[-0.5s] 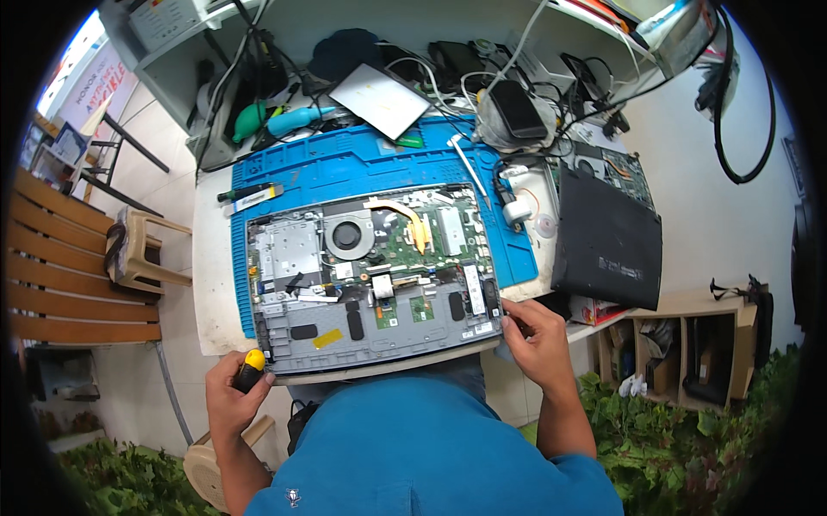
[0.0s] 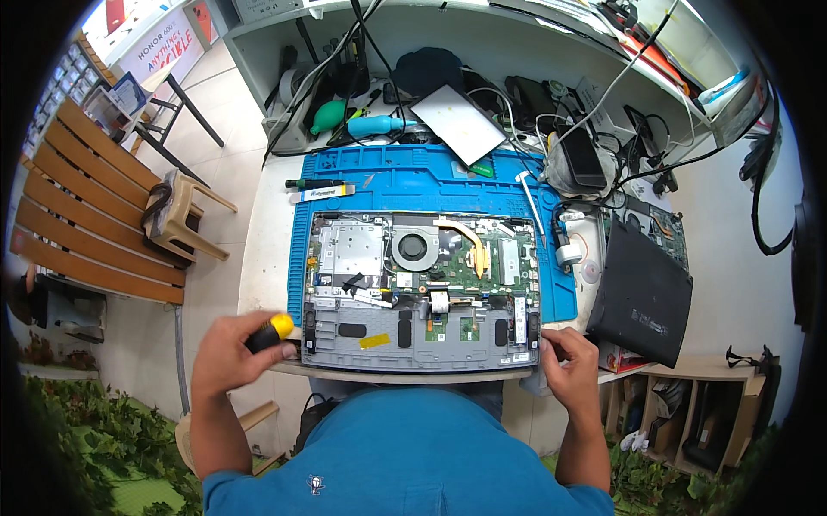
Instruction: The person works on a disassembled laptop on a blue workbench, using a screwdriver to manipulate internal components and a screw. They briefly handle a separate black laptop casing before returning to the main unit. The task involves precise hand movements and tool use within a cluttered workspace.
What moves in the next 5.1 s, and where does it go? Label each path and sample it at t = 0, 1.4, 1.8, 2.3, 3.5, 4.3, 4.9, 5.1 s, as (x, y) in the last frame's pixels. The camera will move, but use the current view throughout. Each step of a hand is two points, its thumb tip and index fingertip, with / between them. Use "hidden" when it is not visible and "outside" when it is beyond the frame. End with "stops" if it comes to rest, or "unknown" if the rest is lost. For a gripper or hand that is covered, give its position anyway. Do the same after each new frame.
black and yellow screwdriver: (267, 334) (344, 244) (380, 341) (387, 343) (392, 323) (246, 113) (300, 129) (283, 126)
left hand: (289, 351)/(283, 318) (337, 253)/(365, 215) (355, 349)/(416, 299) (364, 349)/(419, 308) (367, 333)/(415, 287) (291, 126)/(256, 81) (326, 139)/(290, 95) (315, 135)/(271, 91)
right hand: (545, 344)/(543, 333) (547, 336)/(548, 323) (438, 370)/(438, 319) (431, 368)/(438, 323) (422, 359)/(435, 318) (553, 329)/(555, 323) (561, 333)/(562, 325) (564, 327)/(569, 313)

